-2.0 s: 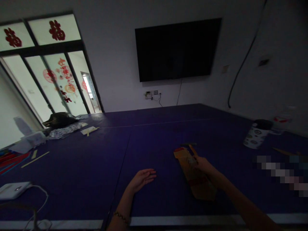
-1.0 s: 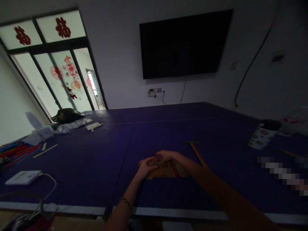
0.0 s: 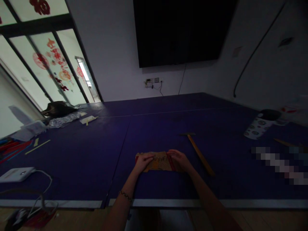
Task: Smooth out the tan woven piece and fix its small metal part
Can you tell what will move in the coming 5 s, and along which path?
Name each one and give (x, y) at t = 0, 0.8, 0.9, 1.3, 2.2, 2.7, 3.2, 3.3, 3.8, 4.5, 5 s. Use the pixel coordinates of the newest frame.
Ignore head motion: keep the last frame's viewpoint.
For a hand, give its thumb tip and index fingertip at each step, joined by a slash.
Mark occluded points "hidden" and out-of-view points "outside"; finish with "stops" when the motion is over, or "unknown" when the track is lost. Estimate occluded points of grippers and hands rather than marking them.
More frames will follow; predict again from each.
left hand: (153, 160)/(155, 157) (150, 154)/(154, 154) (150, 154)/(154, 154) (152, 157)/(155, 156) (156, 160)/(158, 159) (155, 155)/(157, 156) (159, 156)/(162, 158) (159, 156)/(161, 158) (157, 156)/(159, 155) (159, 161)/(161, 159) (157, 157)/(159, 156)
right hand: (171, 155)/(168, 152) (170, 157)/(167, 155) (170, 157)/(167, 156) (171, 155)/(166, 156) (168, 158)/(165, 158) (167, 160)/(164, 160) (167, 157)/(165, 159) (166, 158)/(164, 159) (164, 158)/(163, 158) (164, 158)/(162, 157) (162, 160)/(161, 160)

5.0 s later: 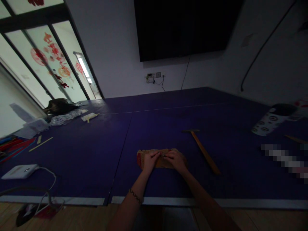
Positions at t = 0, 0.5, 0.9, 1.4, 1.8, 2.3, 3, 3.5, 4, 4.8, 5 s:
bunch of small metal nails: (163, 155) (160, 153) (156, 151) (153, 153) (153, 153) (153, 153) (153, 153) (119, 150) (106, 155) stops
left hand: (160, 154)/(161, 153) (159, 154)/(161, 153) (154, 149)/(156, 150) (154, 151)/(155, 153) (154, 150)/(155, 152) (155, 151)/(156, 153) (154, 151)/(155, 152) (117, 149)/(119, 149) (108, 155)/(107, 157) stops
right hand: (164, 158)/(163, 157) (170, 150)/(167, 152) (159, 150)/(157, 151) (154, 152)/(152, 152) (155, 151)/(153, 152) (155, 150)/(154, 152) (155, 150)/(157, 151) stops

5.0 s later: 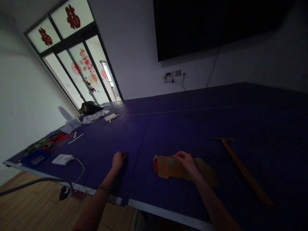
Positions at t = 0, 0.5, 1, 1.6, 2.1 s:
tan cardboard-like piece with red stripes: (182, 169) (182, 169) (182, 169) (175, 172) (168, 161)
small clear plastic bag: (171, 161) (172, 161) (171, 162) (170, 156) (171, 149)
left hand: (126, 156)/(126, 155) (125, 156)/(127, 152) (172, 188)/(172, 183) (164, 164)/(161, 160) (165, 170)/(165, 163)
right hand: (174, 155)/(176, 158) (174, 155)/(175, 158) (176, 162)/(178, 158) (176, 161)/(177, 161) (173, 156)/(174, 157)

